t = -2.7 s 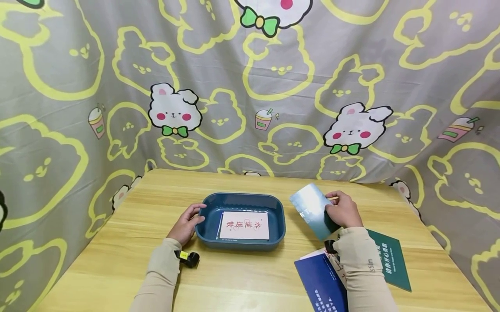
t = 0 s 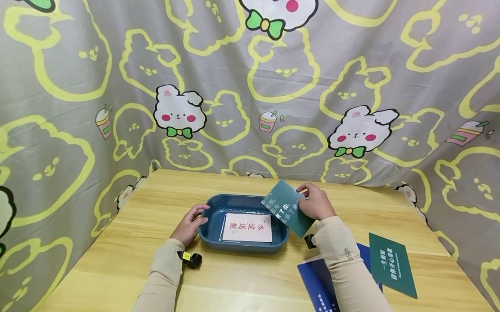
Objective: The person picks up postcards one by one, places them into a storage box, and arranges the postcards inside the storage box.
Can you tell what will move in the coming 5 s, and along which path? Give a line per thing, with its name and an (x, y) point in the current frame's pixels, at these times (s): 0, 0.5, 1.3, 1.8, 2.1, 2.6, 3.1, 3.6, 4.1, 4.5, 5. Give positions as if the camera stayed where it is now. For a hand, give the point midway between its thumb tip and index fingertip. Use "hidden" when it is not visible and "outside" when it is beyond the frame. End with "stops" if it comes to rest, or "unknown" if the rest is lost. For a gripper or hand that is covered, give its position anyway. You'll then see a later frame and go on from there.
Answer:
green postcard reading 有了你: (290, 208) (284, 208) (274, 207) (266, 208) (263, 209) (257, 214) (250, 219) (248, 223) (246, 225) (246, 231) (246, 231)
right hand: (300, 196) (294, 196) (282, 195) (273, 195) (268, 195) (262, 199) (254, 204) (251, 208) (249, 211) (249, 210) (250, 204)

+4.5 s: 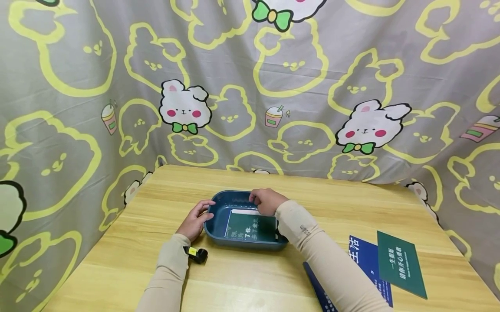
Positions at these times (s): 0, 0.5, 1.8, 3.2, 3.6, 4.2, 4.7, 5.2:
green postcard reading 一生很短: (401, 263) (401, 263) (401, 263) (396, 254) (397, 250) (394, 252) (392, 251) (388, 247)
right hand: (255, 207) (256, 201) (351, 204) (404, 251) (405, 250) (403, 251) (409, 245) (407, 235)

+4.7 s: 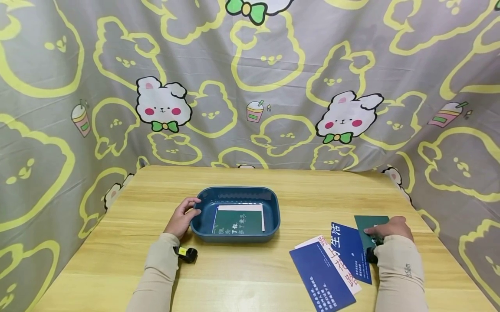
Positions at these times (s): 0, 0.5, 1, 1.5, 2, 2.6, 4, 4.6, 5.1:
green postcard reading 一生很短: (370, 235) (367, 231) (359, 223) (349, 217) (336, 215) (321, 206) (281, 196) (262, 195) (251, 196)
right hand: (386, 228) (384, 219) (375, 211) (362, 203) (346, 199) (330, 188) (283, 176) (262, 177) (249, 180)

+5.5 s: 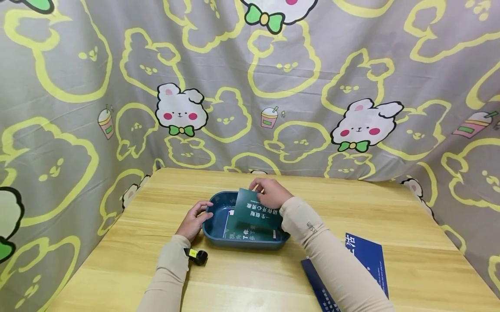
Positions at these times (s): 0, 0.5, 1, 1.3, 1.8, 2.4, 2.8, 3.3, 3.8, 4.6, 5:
green postcard reading 一生很短: (257, 210) (252, 216) (251, 218) (251, 219) (252, 225) stops
blue postcard reading 努力生活: (370, 258) (370, 258) (370, 258) (370, 258) (370, 258) (370, 258) (370, 258) (370, 258) (370, 258) (358, 255) (360, 254)
right hand: (253, 194) (247, 202) (245, 204) (246, 203) (246, 201) (255, 196) (278, 192) (313, 207) (352, 225) (364, 240) (364, 240)

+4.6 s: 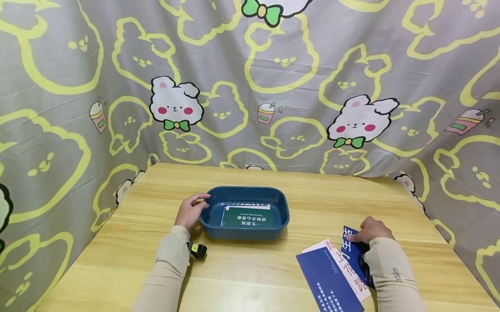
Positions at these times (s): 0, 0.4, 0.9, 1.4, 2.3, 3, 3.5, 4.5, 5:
blue postcard reading 努力生活: (357, 251) (360, 251) (362, 252) (367, 253) (370, 243) (372, 229) (359, 219) (339, 203) (322, 199)
right hand: (358, 234) (358, 235) (360, 238) (367, 243) (380, 224) (387, 213) (375, 206) (353, 188) (339, 185)

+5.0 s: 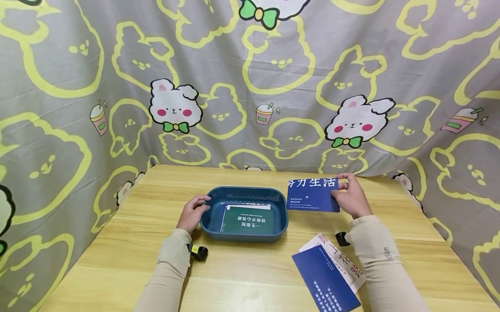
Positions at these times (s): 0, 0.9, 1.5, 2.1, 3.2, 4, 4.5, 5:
blue postcard reading 努力生活: (313, 195) (292, 182) (271, 193) (261, 205) (248, 213) (245, 216) stops
right hand: (337, 185) (317, 175) (294, 184) (280, 194) (268, 210) (265, 211) (270, 207) (290, 207)

